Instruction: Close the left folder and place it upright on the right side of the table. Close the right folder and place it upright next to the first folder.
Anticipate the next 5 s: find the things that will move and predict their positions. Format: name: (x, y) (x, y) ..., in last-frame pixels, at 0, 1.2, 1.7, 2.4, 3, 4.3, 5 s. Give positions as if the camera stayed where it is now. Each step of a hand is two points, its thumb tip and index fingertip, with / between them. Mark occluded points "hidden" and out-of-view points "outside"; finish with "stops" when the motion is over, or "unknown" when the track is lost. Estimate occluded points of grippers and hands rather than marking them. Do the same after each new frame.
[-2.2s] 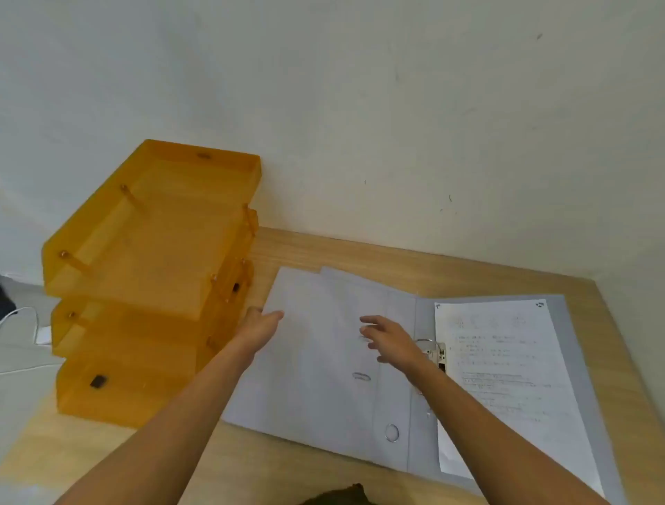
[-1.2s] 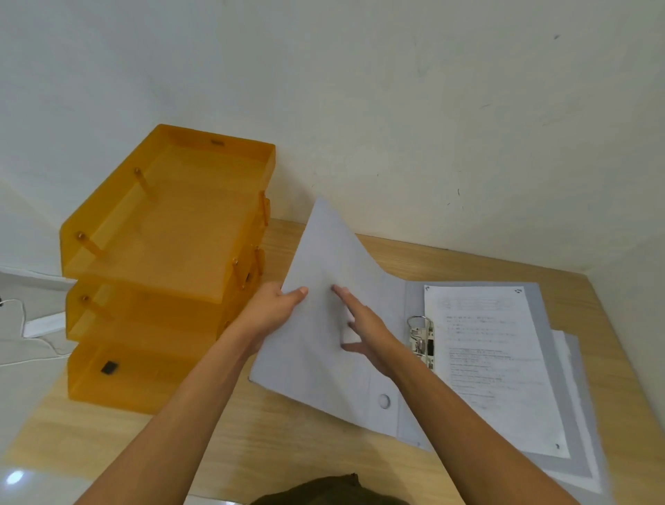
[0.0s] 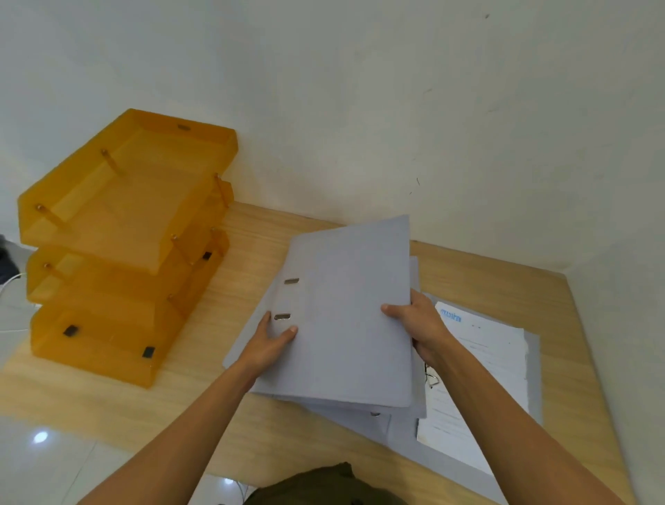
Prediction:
grey lever arch folder: (345, 318) (348, 327) (346, 327) (457, 236) (611, 322) (632, 284) (618, 300)
left hand: (295, 323)/(270, 311) (293, 310)/(301, 330) (309, 309)/(326, 315) (456, 336)/(450, 254) (624, 398)/(615, 323) (632, 366)/(616, 310) (400, 329)/(381, 296)
right hand: (383, 309)/(383, 293) (335, 332)/(356, 314) (324, 275)/(337, 285) (446, 296)/(470, 244) (623, 391)/(641, 355) outside (467, 344)/(468, 330)

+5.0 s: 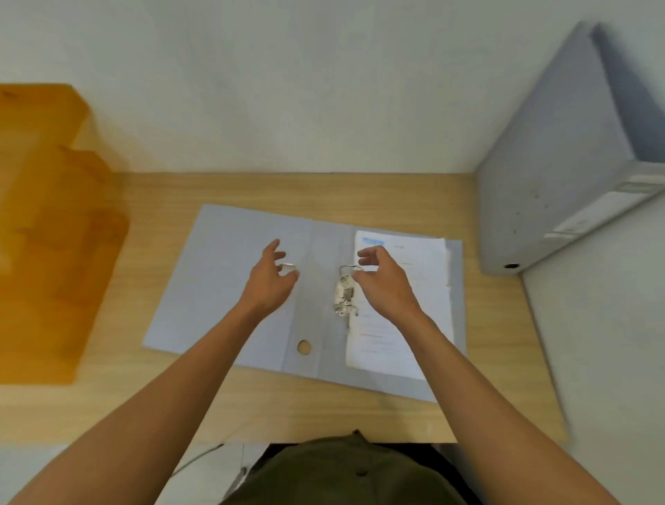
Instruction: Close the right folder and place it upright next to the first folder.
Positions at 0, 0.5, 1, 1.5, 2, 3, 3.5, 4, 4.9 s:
grey lever arch folder: (317, 302) (323, 295) (286, 288) (238, 279) (253, 275) (303, 277) (300, 281) (305, 284) (288, 222)
left hand: (296, 270)/(277, 241) (178, 318)/(152, 301) (156, 284)/(160, 286) (131, 226)/(175, 231) (191, 250)/(223, 255) (246, 320)/(231, 300) (238, 276)/(261, 293) (255, 294)/(253, 302) (287, 280)/(296, 246)
right hand: (356, 269)/(358, 254) (232, 297)/(253, 278) (206, 273)/(231, 269) (156, 199)/(188, 209) (179, 225)/(179, 218) (293, 299)/(322, 278) (261, 274)/(286, 261) (269, 297)/(292, 269) (247, 221)/(291, 191)

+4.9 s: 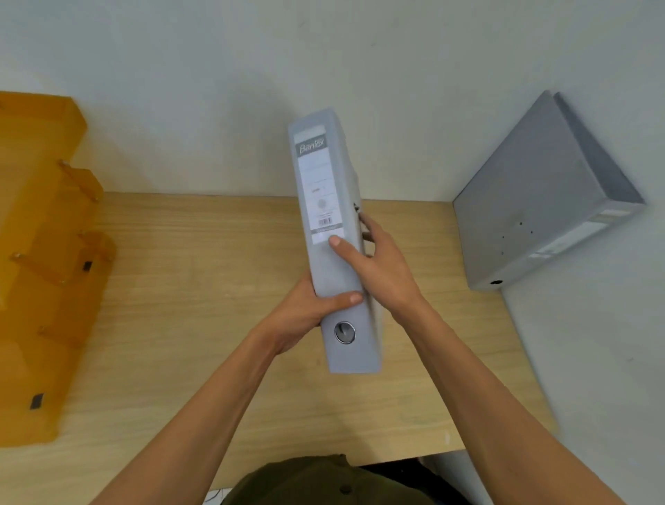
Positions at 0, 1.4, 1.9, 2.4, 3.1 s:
grey lever arch folder: (337, 239) (496, 234) (518, 204) (521, 191) (520, 194)
left hand: (361, 295)/(356, 263) (471, 309)/(454, 249) (490, 280)/(472, 218) (487, 272)/(474, 215) (484, 271)/(472, 230)
right hand: (330, 239)/(352, 212) (488, 294)/(500, 259) (520, 259)/(533, 245) (527, 248)/(535, 252) (534, 246)/(535, 246)

